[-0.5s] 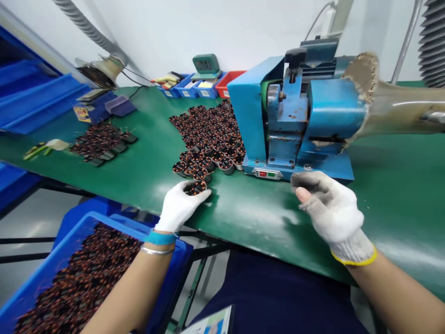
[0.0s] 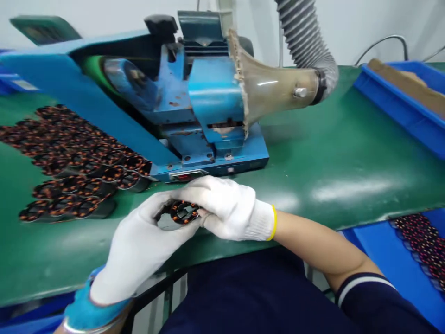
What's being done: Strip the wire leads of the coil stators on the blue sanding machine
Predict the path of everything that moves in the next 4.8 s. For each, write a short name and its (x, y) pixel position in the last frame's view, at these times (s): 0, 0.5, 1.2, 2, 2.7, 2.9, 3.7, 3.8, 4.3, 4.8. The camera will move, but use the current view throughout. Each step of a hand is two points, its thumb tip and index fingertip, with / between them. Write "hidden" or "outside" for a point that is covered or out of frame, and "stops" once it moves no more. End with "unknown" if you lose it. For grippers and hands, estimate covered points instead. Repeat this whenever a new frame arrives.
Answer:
copper-wound ring stator: (181, 212) (182, 209) (193, 194) (221, 149) (222, 143) (222, 144) (217, 161) (218, 163) (213, 165) (210, 169)
left hand: (198, 213)/(182, 198) (196, 212)/(184, 198) (208, 192)/(189, 178) (216, 157)/(200, 136) (220, 153)/(199, 132) (219, 157)/(201, 137) unknown
right hand: (201, 208)/(169, 196) (218, 186)/(204, 184) (190, 177)/(207, 178) (187, 162)/(207, 150) (184, 163)/(201, 141) (189, 161)/(204, 145) (201, 183)/(200, 143) (203, 180)/(197, 149) (213, 159)/(234, 164) (211, 150)/(231, 147)

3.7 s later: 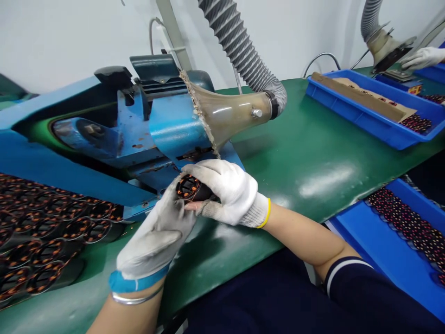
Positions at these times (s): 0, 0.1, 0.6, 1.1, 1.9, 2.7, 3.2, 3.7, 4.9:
copper-wound ring stator: (193, 188) (194, 191) (187, 195) (187, 198) (187, 199) (193, 167) (193, 164) (193, 163) (183, 194)
right hand: (180, 213)/(173, 173) (182, 210)/(171, 181) (186, 190)/(209, 188) (182, 182)/(203, 172) (186, 162)/(203, 166) (175, 180)/(185, 167) (168, 176)/(185, 171) (176, 172)/(189, 166) (190, 169)/(209, 168)

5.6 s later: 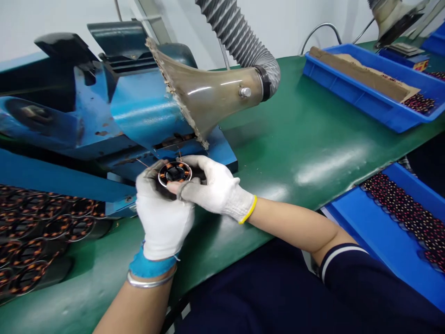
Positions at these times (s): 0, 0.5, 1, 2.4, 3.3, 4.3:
copper-wound ring stator: (175, 175) (167, 156) (173, 155) outside hidden hidden
copper-wound ring stator: hidden hidden hidden outside (138, 221) (174, 160)
left hand: (194, 179)/(162, 163) (178, 157)/(162, 157) (187, 156)/(171, 155) outside (162, 216)/(134, 204) (198, 163)/(171, 148)
right hand: (143, 202)/(173, 167) (137, 176)/(162, 154) unknown

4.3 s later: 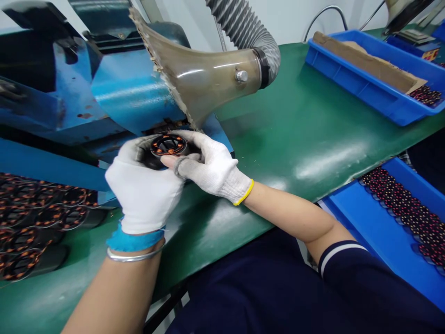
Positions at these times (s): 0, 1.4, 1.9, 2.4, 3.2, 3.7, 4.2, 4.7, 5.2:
copper-wound ring stator: (168, 149) (156, 176) (154, 176) (159, 178) (164, 146) (171, 143) (169, 142) (167, 177) (168, 151)
left hand: (192, 153)/(164, 137) (179, 172)/(144, 162) (181, 171)/(139, 163) (188, 174)/(148, 165) (178, 146)/(159, 139) (181, 145)/(161, 139) (185, 144)/(165, 141) (187, 171)/(152, 162) (183, 149)/(167, 139)
right hand: (147, 177)/(159, 134) (156, 163)/(185, 164) (158, 145)/(183, 145) (164, 132)/(191, 140) unknown

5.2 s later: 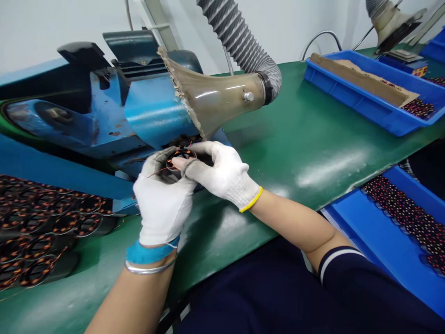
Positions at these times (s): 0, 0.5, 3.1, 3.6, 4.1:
copper-wound ring stator: (180, 162) (182, 166) (138, 245) outside hidden
left hand: (193, 160)/(178, 151) (199, 164)/(180, 154) (138, 255)/(144, 231) outside outside
right hand: (147, 166)/(176, 162) (157, 168)/(180, 164) (152, 233)/(167, 191) (161, 206)/(178, 188) (169, 203)/(180, 190)

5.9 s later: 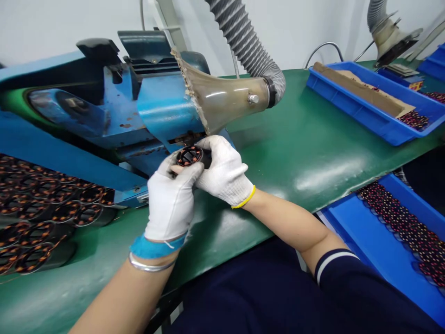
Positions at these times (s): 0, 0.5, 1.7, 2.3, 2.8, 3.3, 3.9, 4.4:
copper-wound ring stator: (191, 157) (191, 154) (177, 159) (181, 157) (178, 176) (181, 181) (185, 156) (184, 152)
left hand: (202, 161)/(192, 147) (203, 157)/(200, 147) (202, 167)/(183, 159) (214, 162)/(189, 149) (204, 180)/(175, 168) (204, 178)/(170, 172) (206, 158)/(179, 149) (201, 156)/(184, 146)
right hand: (170, 174)/(188, 148) (168, 156)/(191, 145) (161, 164)/(176, 153) (169, 158)/(183, 146) (167, 201)/(170, 165) unknown

